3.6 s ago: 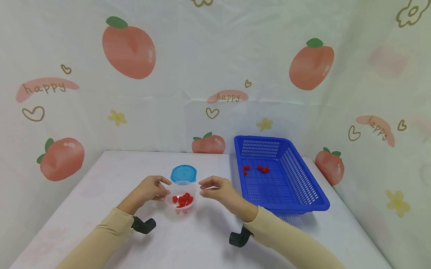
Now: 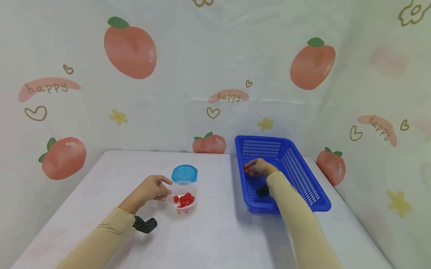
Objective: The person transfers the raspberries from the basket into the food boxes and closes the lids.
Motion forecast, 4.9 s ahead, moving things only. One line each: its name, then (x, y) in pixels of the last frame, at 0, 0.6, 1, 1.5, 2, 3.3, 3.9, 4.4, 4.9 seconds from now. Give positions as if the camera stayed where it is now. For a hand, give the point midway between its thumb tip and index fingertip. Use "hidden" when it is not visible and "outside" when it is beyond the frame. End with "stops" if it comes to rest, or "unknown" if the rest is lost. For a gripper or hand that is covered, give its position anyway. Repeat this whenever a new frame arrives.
red raspberry: (246, 170) (248, 150) (245, 145) (229, 151) (204, 174) (193, 188) (193, 188) hidden hidden
right hand: (244, 171) (247, 149) (243, 144) (228, 150) (201, 175) (189, 189) stops

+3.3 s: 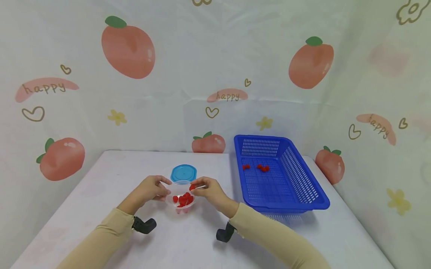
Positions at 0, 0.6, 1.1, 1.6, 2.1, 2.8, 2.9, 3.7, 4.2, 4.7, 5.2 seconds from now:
red raspberry: (267, 169) (267, 169) (267, 169) (267, 169) (267, 169) (267, 169) (267, 169) (267, 169) (267, 173) (266, 161) (260, 151)
right hand: (188, 189) (188, 189) (188, 189) (187, 187) (204, 163) (265, 136) (267, 143) (264, 169) (266, 177) (263, 163) (258, 150)

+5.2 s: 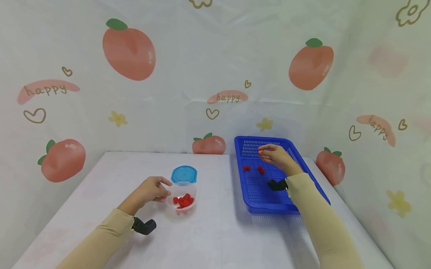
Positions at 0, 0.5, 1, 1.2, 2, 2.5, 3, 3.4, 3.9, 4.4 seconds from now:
red raspberry: (260, 152) (240, 149) (213, 164) (203, 174) (195, 190) (194, 191) (194, 190) (194, 190) hidden hidden
right hand: (259, 151) (236, 150) (210, 166) (200, 176) (190, 192) stops

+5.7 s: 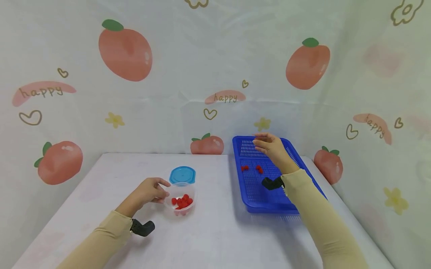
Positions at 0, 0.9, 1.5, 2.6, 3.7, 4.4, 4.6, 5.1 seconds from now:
red raspberry: (261, 172) (261, 172) (261, 172) (260, 165) (253, 137) (211, 163) (200, 176) (192, 190)
right hand: (253, 139) (260, 162) (260, 170) (258, 166) (253, 135) (209, 164) (198, 177) (190, 192)

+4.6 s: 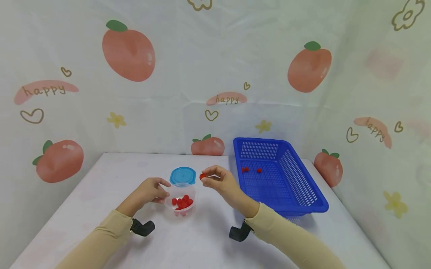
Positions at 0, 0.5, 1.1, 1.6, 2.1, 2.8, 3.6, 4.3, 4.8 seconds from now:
red raspberry: (203, 176) (194, 191) (192, 194) (193, 193) hidden hidden hidden hidden hidden
right hand: (200, 178) (191, 192) (189, 196) (189, 196) (190, 196) (190, 195) (211, 172) (259, 138) (262, 153)

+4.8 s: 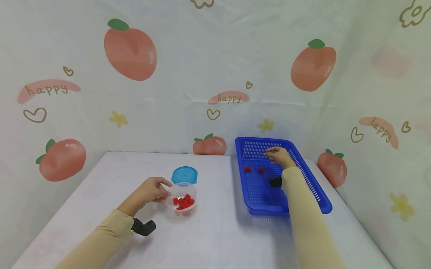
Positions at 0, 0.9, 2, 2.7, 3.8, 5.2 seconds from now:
red raspberry: (261, 170) (261, 171) (256, 160) (237, 146) (198, 187) (191, 195)
right hand: (265, 153) (258, 172) (253, 162) (236, 147) (194, 189) (188, 197)

